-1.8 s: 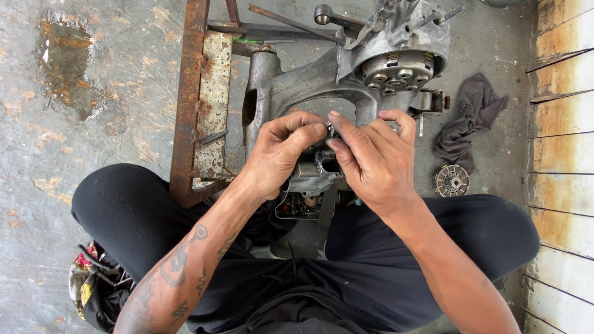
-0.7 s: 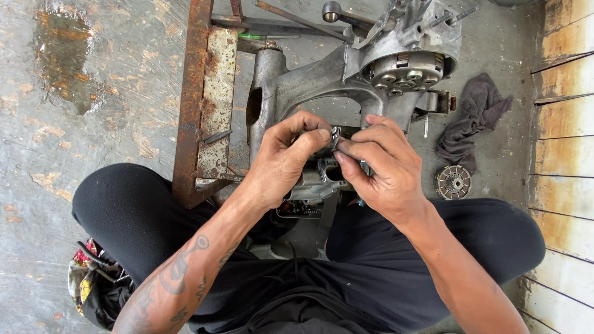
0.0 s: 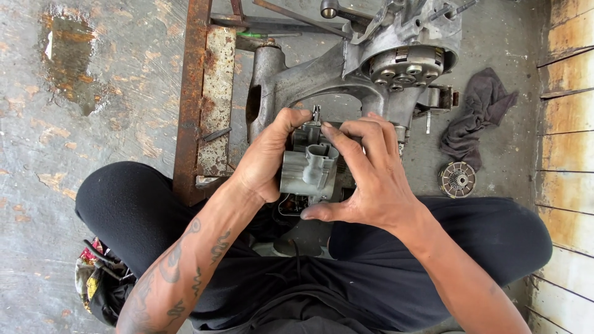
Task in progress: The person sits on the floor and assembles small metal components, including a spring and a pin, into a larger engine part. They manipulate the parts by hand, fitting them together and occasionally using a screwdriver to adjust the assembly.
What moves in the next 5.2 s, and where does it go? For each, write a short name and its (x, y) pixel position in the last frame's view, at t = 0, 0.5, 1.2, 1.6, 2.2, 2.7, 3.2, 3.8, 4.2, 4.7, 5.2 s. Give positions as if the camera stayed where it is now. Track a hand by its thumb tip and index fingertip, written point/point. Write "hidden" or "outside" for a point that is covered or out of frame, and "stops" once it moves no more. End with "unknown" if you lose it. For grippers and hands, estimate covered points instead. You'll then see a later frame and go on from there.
grey metal carburetor body: (309, 162) (316, 168) (313, 159) (337, 184) (328, 182) (322, 184) (321, 176) (313, 177) stops
black wire brush: hidden hidden hidden hidden (348, 146) (348, 146) (348, 146) (338, 168) (335, 165) (343, 162) (338, 167)
left hand: (303, 112)/(321, 127) (308, 117)/(321, 123) (296, 112)/(315, 118) (326, 139)/(342, 131) (320, 167)/(325, 148) (311, 177)/(318, 155) (307, 172)/(312, 147) (297, 174)/(298, 158) (274, 188)/(282, 185) (288, 195)/(288, 193) (283, 201)/(286, 194)
right hand: (303, 218)/(329, 130) (298, 209)/(331, 128) (307, 186)/(328, 120) (316, 198)/(337, 137) (324, 180)/(337, 152) (319, 182)/(331, 155) (314, 185)/(330, 154) (319, 218)/(345, 167) (322, 221)/(341, 166) (340, 183)/(343, 161) (317, 193)/(320, 186)

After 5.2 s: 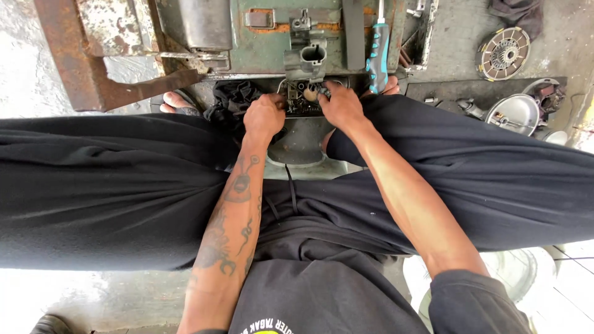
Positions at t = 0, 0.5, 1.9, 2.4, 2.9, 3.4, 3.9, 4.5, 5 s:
blue and black screwdriver: (379, 48) (379, 48) (379, 48) (379, 48) (379, 48) (379, 48) (379, 48) (379, 48) (402, 38)
left hand: (279, 108)/(283, 99) (286, 109)/(287, 107) (292, 104)/(291, 98) (297, 109)/(294, 100) (297, 107)/(301, 104) (304, 106)/(309, 117) (310, 91)/(272, 35) (315, 85)/(285, 29) (320, 80)/(289, 32)
right hand: (320, 94)/(325, 84) (315, 96)/(324, 91) (314, 106)/(313, 103) (304, 105)/(301, 107) (307, 108)/(298, 110) (313, 107)/(304, 100) (336, 66)/(336, 56) (328, 76)/(325, 79) (363, 57)/(375, 55)

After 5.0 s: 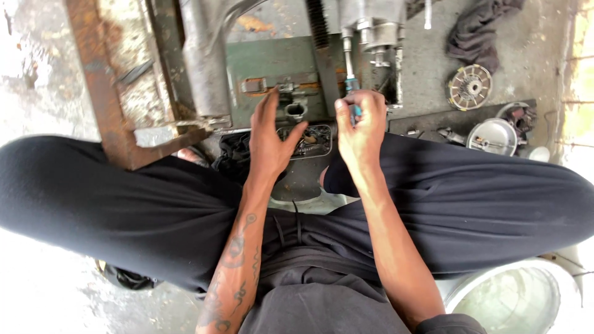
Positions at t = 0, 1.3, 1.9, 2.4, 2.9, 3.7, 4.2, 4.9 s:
grey metal carburetor body: (292, 106) (292, 106) (292, 106) (295, 109) (301, 97) (295, 95) (293, 92) (295, 97)
blue and black screwdriver: (354, 97) (339, 107) stops
left hand: (304, 124)/(274, 88) (280, 107)/(273, 86) (267, 106)/(268, 95) (283, 104)/(282, 86) (288, 96)/(284, 81) (293, 92)/(294, 77) (288, 87)/(295, 75) (292, 90)/(294, 78)
right hand: (337, 104)/(347, 101) (303, 93)/(304, 86) (317, 107)/(315, 95) (313, 107)/(310, 92) (318, 96)/(310, 86) (299, 97)/(299, 86) (299, 98)/(297, 85) (301, 89)/(297, 68)

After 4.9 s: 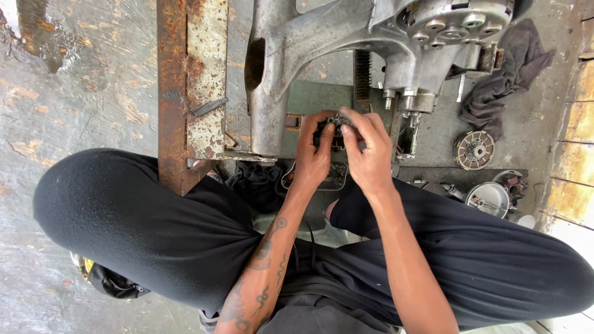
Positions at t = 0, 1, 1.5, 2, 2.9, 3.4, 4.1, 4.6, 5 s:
right hand: (343, 127)/(344, 108) (340, 127)/(340, 110) (338, 129)/(340, 110) (338, 129)/(345, 117) (342, 129)/(345, 125) (344, 126)/(345, 107) (338, 116)/(342, 112) stops

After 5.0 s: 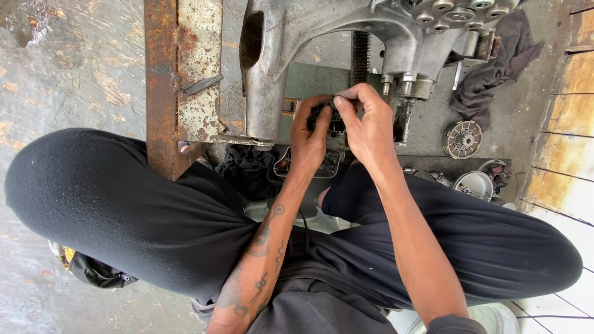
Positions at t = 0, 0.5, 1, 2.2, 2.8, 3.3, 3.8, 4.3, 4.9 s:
right hand: (338, 100)/(341, 99) (339, 100)/(342, 98) (340, 98)/(341, 89) (336, 109)/(338, 99) (337, 107)/(339, 94) (335, 109)/(340, 98) (338, 109)/(340, 99) (340, 111)/(340, 98) (337, 107)/(344, 98)

